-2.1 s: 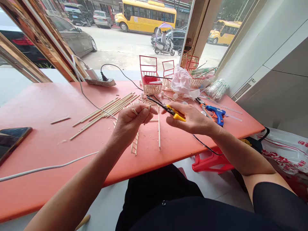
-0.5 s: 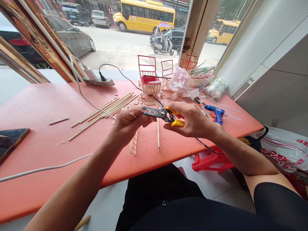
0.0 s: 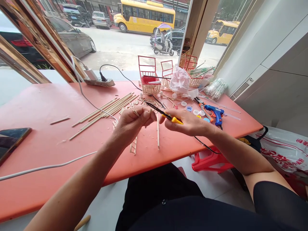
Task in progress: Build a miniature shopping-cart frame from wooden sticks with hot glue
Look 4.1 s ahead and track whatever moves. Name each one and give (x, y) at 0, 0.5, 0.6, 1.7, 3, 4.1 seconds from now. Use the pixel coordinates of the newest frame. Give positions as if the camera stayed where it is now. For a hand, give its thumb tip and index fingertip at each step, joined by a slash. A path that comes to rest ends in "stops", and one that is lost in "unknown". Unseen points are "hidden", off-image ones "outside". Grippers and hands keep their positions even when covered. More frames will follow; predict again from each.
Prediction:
yellow-handled wire cutters: (167, 116) (168, 114) (168, 114) (234, 98) (238, 114) (238, 114)
short wooden stick: (136, 114) (136, 112) (136, 112) (132, 112) (142, 122) hidden
short wooden stick: (150, 111) (151, 109) (151, 110) (147, 118) (163, 124) (127, 122)
left hand: (154, 111)/(155, 123) (152, 108)/(150, 121) (153, 108)/(151, 121) (154, 112)/(151, 115) (164, 122)/(163, 125) (125, 134)/(132, 128)
right hand: (161, 125)/(166, 126) (161, 125)/(170, 122) (162, 125)/(172, 121) (227, 103)/(233, 103) (202, 112)/(200, 112) (170, 131)/(169, 120)

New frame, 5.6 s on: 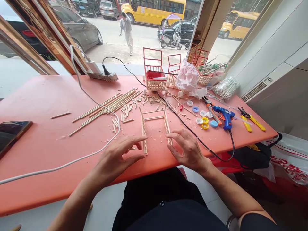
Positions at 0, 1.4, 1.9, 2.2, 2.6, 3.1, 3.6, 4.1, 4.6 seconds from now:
blue hot glue gun: (225, 115) (224, 114) (230, 113) (250, 104) (197, 78) (177, 95) stops
short wooden stick: (132, 148) (170, 161) (169, 162) (149, 144) (141, 93) (141, 99) stops
left hand: (142, 151)/(147, 139) (172, 152)/(170, 157) (173, 156)/(170, 160) (154, 140)/(149, 141) (144, 94)/(142, 95) (143, 102)/(144, 105) stops
right hand: (170, 144)/(166, 137) (227, 116)/(232, 127) (228, 112)/(230, 120) (252, 108)/(241, 114) (198, 88)/(188, 94) (178, 103)/(172, 109) (177, 105)/(173, 112) (176, 106)/(176, 113) (177, 106)/(178, 114)

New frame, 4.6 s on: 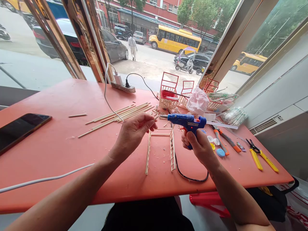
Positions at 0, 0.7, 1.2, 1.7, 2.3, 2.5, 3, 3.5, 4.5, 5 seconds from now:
blue hot glue gun: (188, 123) (187, 123) (192, 122) (203, 117) (234, 146) (232, 145) (230, 145) (232, 147) stops
short wooden stick: (154, 119) (154, 120) (155, 120) (156, 123) (157, 122) (157, 123) (157, 130) (164, 139) (158, 157) (157, 173)
left hand: (155, 121)/(156, 124) (156, 121)/(157, 124) (156, 121)/(159, 126) (158, 124)/(158, 126) (158, 126)/(157, 125) (158, 126)/(157, 126) (161, 129)/(159, 128) (169, 138)/(165, 136) (140, 158)/(148, 156) (146, 164)/(148, 166)
right hand: (187, 131)/(186, 138) (187, 131)/(187, 140) (189, 130)/(186, 136) (201, 129)/(200, 118) (232, 150)/(233, 146) (230, 148)/(232, 144) (229, 149)/(231, 144) (182, 142)/(182, 140) (159, 164)/(160, 161) (160, 173)/(160, 176)

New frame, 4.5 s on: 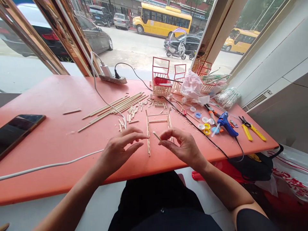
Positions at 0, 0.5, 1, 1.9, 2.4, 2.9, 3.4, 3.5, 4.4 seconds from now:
short wooden stick: (158, 137) (158, 151) (158, 150) stops
left hand: (142, 141)/(149, 138) (147, 145)/(150, 147) (147, 144)/(150, 146) (146, 141)/(151, 142) (147, 140)/(151, 142) (147, 140)/(151, 141) (147, 140)/(151, 142) (147, 140)/(151, 142) (149, 146)/(149, 150)
right hand: (159, 143)/(160, 140) (161, 151)/(162, 153) (165, 146)/(163, 152) (164, 145)/(163, 150) (164, 145)/(163, 150) (165, 146)/(163, 150) (163, 146)/(162, 149) (163, 145)/(162, 148) (161, 144)/(162, 148)

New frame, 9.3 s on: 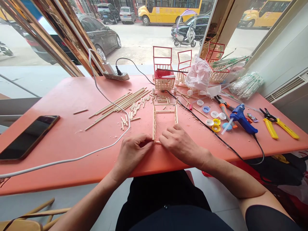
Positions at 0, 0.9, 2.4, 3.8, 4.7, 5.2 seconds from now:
short wooden stick: (160, 142) (160, 143) (161, 143) (161, 149) (171, 148) (172, 148)
ladder-sided wooden stick frame: (165, 121) (165, 121) (166, 121) (155, 126) stops
left hand: (153, 141)/(155, 144) (153, 141)/(155, 143) (153, 141)/(154, 144) (147, 150)/(146, 154) (164, 148)/(168, 147) (167, 148)/(170, 147)
right hand: (164, 138)/(166, 144) (164, 138)/(166, 144) (160, 140)/(165, 142) (170, 138)/(169, 140) (170, 138)/(171, 139) (214, 124)/(209, 121)

